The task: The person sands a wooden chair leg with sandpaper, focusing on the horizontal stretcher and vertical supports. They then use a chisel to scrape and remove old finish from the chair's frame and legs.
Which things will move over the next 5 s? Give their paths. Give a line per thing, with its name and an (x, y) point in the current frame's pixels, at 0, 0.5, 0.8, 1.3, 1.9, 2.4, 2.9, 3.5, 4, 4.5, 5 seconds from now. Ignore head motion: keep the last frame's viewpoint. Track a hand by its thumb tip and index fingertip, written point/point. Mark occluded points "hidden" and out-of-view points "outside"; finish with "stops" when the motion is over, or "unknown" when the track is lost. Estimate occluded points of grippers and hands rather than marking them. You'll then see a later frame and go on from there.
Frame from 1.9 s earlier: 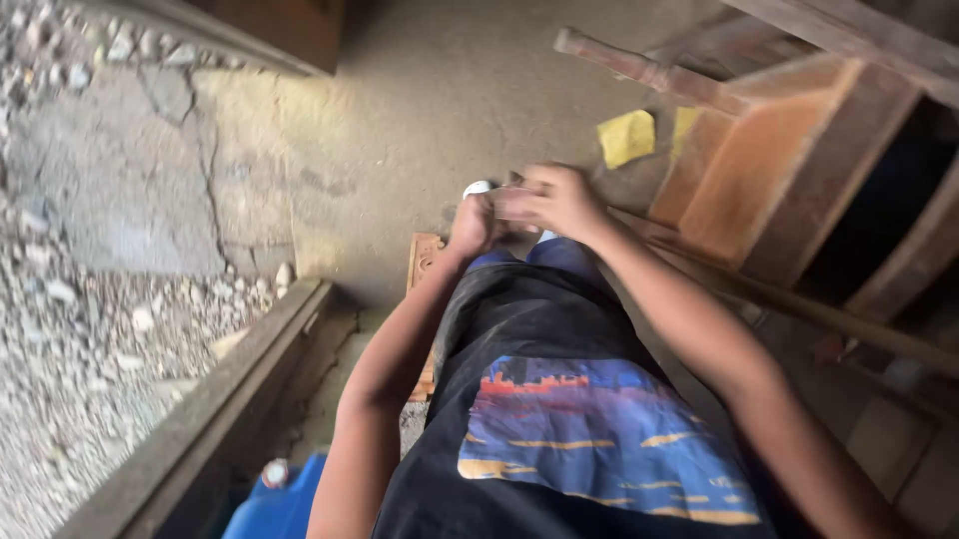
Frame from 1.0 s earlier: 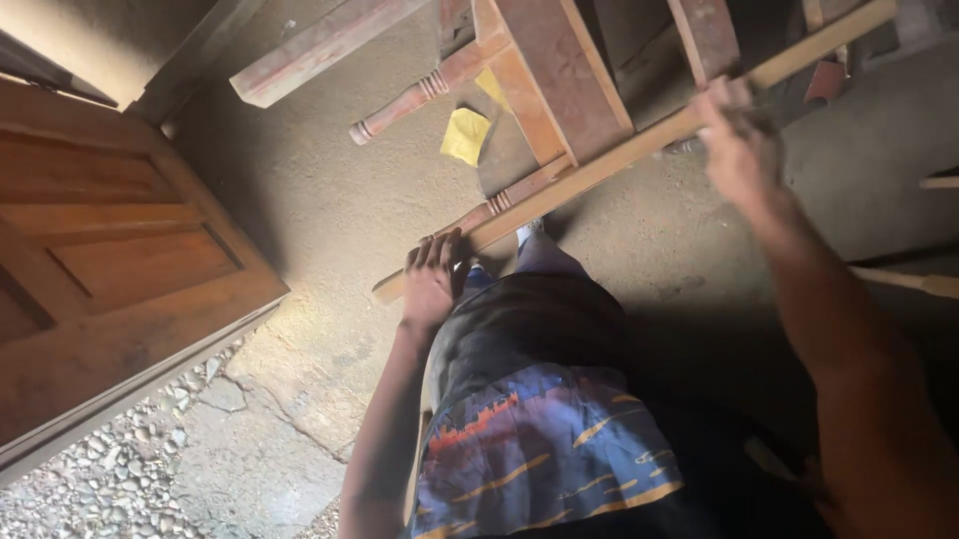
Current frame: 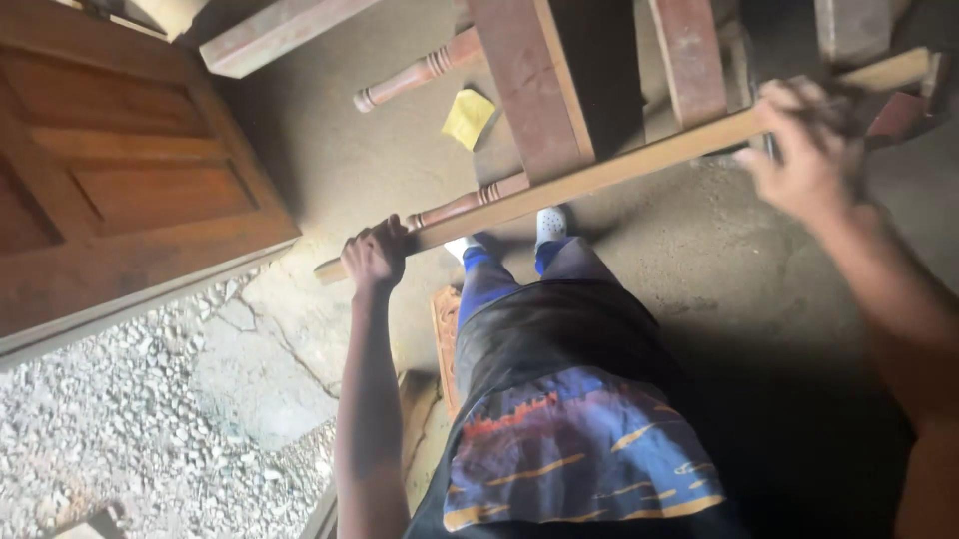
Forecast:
left hand: (390, 219)/(392, 248) (393, 249)/(393, 254) (385, 238)/(382, 245) (264, 257)/(305, 237) (269, 258)/(278, 236) (261, 252)/(298, 238) (261, 261)/(296, 247) (253, 270)/(297, 252) (303, 267)/(324, 255) (287, 264)/(324, 255) (273, 265)/(308, 260)
right hand: (742, 137)/(763, 119) (719, 159)/(715, 142) (425, 256)/(413, 243) (316, 280)/(283, 272) (283, 281)/(264, 282) (313, 291)/(296, 288) (371, 273)/(363, 273) (501, 199)/(486, 208) (268, 292)/(277, 278) (263, 286)/(280, 279) (334, 268)/(326, 245)

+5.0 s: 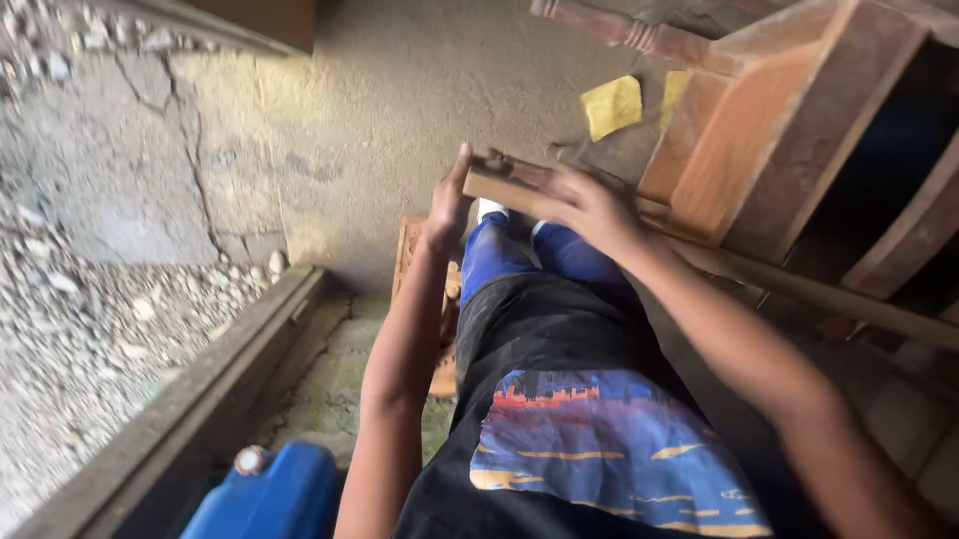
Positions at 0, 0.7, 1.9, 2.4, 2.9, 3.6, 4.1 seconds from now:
small reddish sandpaper piece: hidden hidden hidden hidden hidden outside (951, 343)
wooden-handled chisel: hidden hidden outside outside outside outside (882, 292)
left hand: (470, 144)/(480, 156) (635, 255)/(634, 216) (698, 219)/(657, 234) (684, 225)/(647, 233) (676, 219)/(642, 242) outside outside/(935, 341)
right hand: (542, 202)/(551, 172) (847, 311)/(867, 291) (903, 351)/outside (905, 367)/(911, 356) (745, 325)/(782, 278) outside (844, 286)/(839, 294)

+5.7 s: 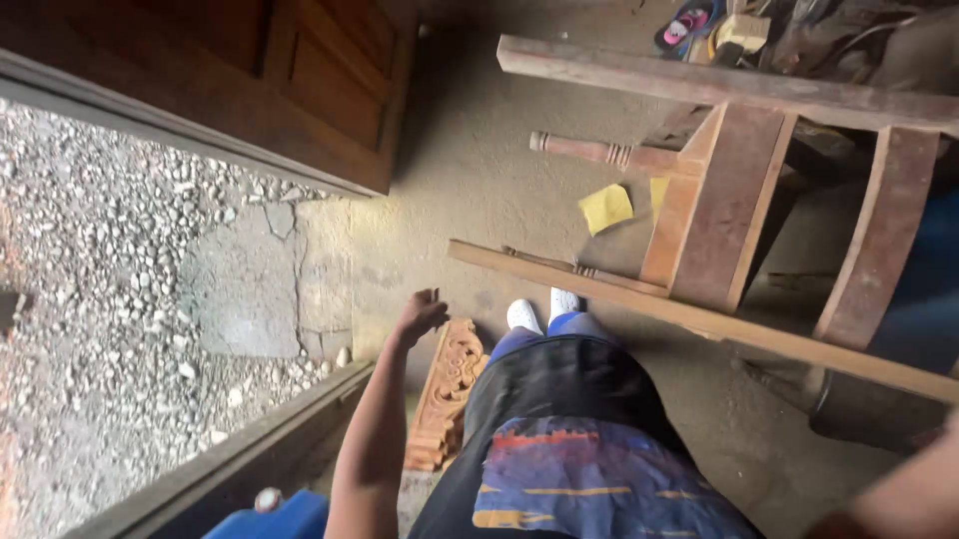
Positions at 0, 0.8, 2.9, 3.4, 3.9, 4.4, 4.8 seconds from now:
small reddish sandpaper piece: (436, 296) (283, 52) hidden outside outside outside (507, 6)
wooden-handled chisel: hidden (401, 164) (425, 58) (593, 118) (498, 107) (559, 163) (406, 91)
left hand: (445, 307)/(441, 309) (292, 71)/(309, 41) outside (536, 0)/(528, 20) outside/(527, 12) outside/(528, 12) (532, 20)/(523, 31)
right hand: outside (370, 134)/(373, 121) (476, 27)/(489, 10) (628, 79)/(623, 81) (558, 100)/(557, 97) (579, 143)/(580, 138) (463, 99)/(466, 95)

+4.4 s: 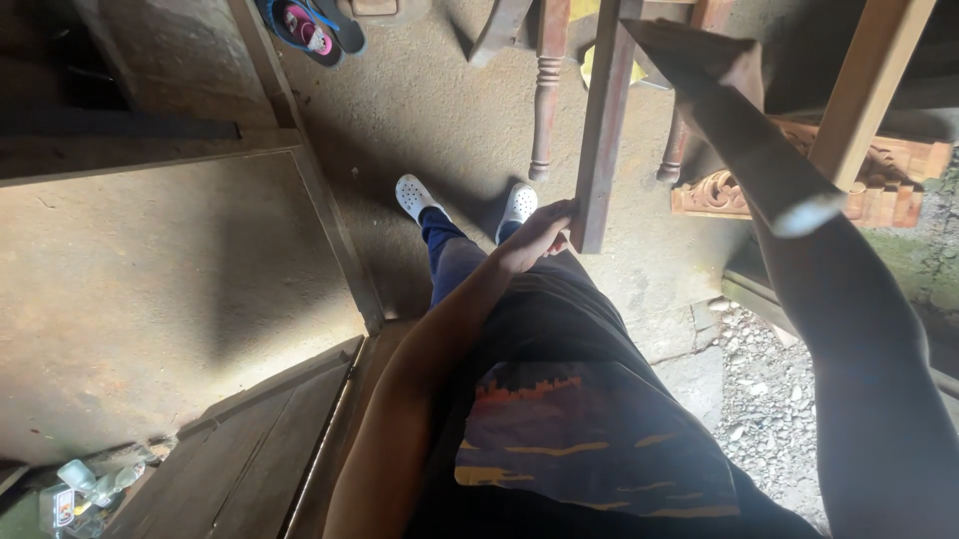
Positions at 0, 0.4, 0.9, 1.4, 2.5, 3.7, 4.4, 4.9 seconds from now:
small reddish sandpaper piece: (559, 244) (557, 239) (554, 240) (559, 232) (555, 236) outside outside outside
wooden-handled chisel: (727, 127) (668, 320) (695, 253) (729, 330) (689, 348) (755, 250) (587, 275) (596, 257)
left hand: (572, 210)/(583, 214) (569, 206)/(578, 213) (572, 208)/(582, 215) (577, 201)/(585, 212) (569, 213)/(576, 223) outside outside outside
right hand: (698, 108)/(694, 108) (673, 260)/(673, 257) (691, 219)/(713, 202) (668, 297)/(674, 279) (668, 289)/(696, 265) (750, 161)/(758, 164) (639, 232)/(652, 250) (657, 242)/(662, 250)

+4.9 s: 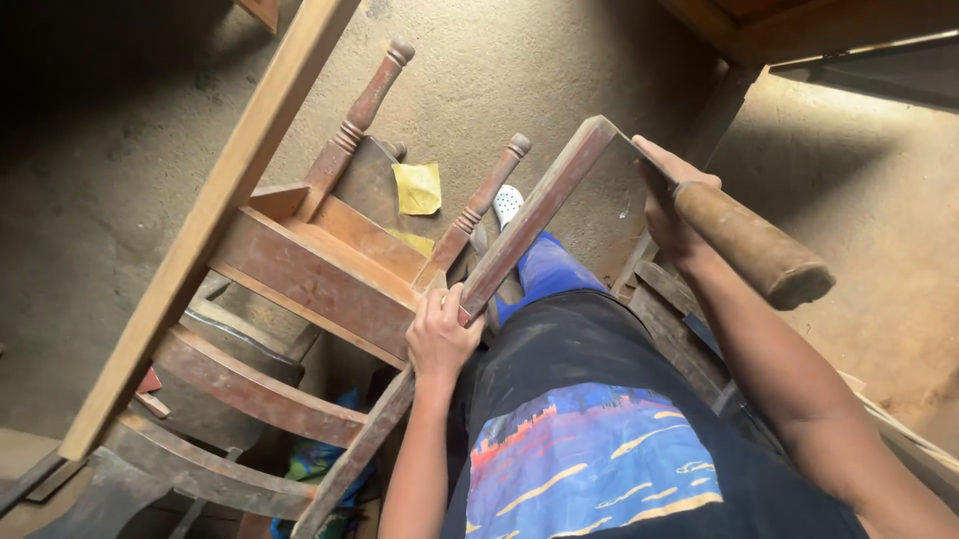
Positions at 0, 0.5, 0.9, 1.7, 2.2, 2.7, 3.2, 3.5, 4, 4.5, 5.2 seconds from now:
wooden-handled chisel: (719, 222) (663, 220) (709, 189) (695, 214) (696, 213) (702, 207) (701, 193) (683, 221) (687, 192) (693, 196) (585, 316)
right hand: (633, 159)/(632, 144) (589, 174)/(582, 161) (620, 150)/(618, 138) (615, 165)/(610, 159) (633, 170)/(622, 164) (624, 156)/(616, 149) (609, 147)/(600, 134) (598, 180)/(583, 157) (594, 149)/(600, 144) (594, 169)/(593, 157) (531, 278)/(519, 259)

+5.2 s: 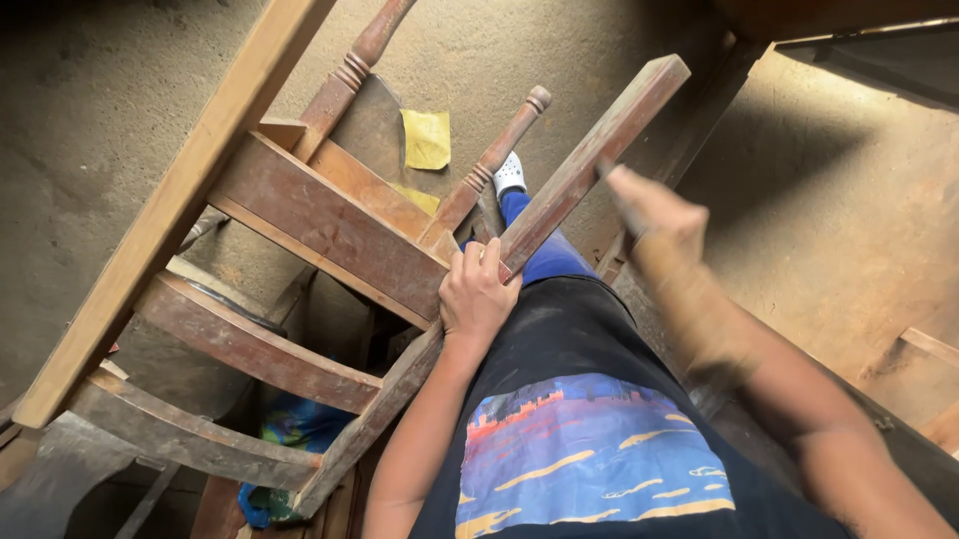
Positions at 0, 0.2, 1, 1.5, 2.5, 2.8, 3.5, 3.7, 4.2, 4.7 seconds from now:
small reddish sandpaper piece: (505, 273) (505, 276) (504, 275) (502, 273) (428, 421) (384, 508) (418, 376) stops
wooden-handled chisel: (670, 273) (653, 316) (767, 239) (650, 317) (645, 294) (580, 381) (677, 302) (708, 266) (622, 322) (598, 351)
left hand: (515, 272)/(496, 245) (515, 275)/(495, 247) (519, 275)/(497, 249) (518, 272)/(495, 246) outside (379, 510)/(388, 510) (448, 380)/(425, 334) (440, 372)/(421, 332) (432, 367)/(417, 335) (432, 366)/(417, 334)
right hand: (608, 230)/(597, 207) (599, 249)/(584, 224) (671, 184)/(655, 168) (597, 260)/(587, 220) (575, 224)/(576, 207) (521, 305)/(520, 275) (600, 245)/(584, 226) (634, 223)/(620, 206) (561, 253)/(551, 236) (541, 260)/(533, 246)

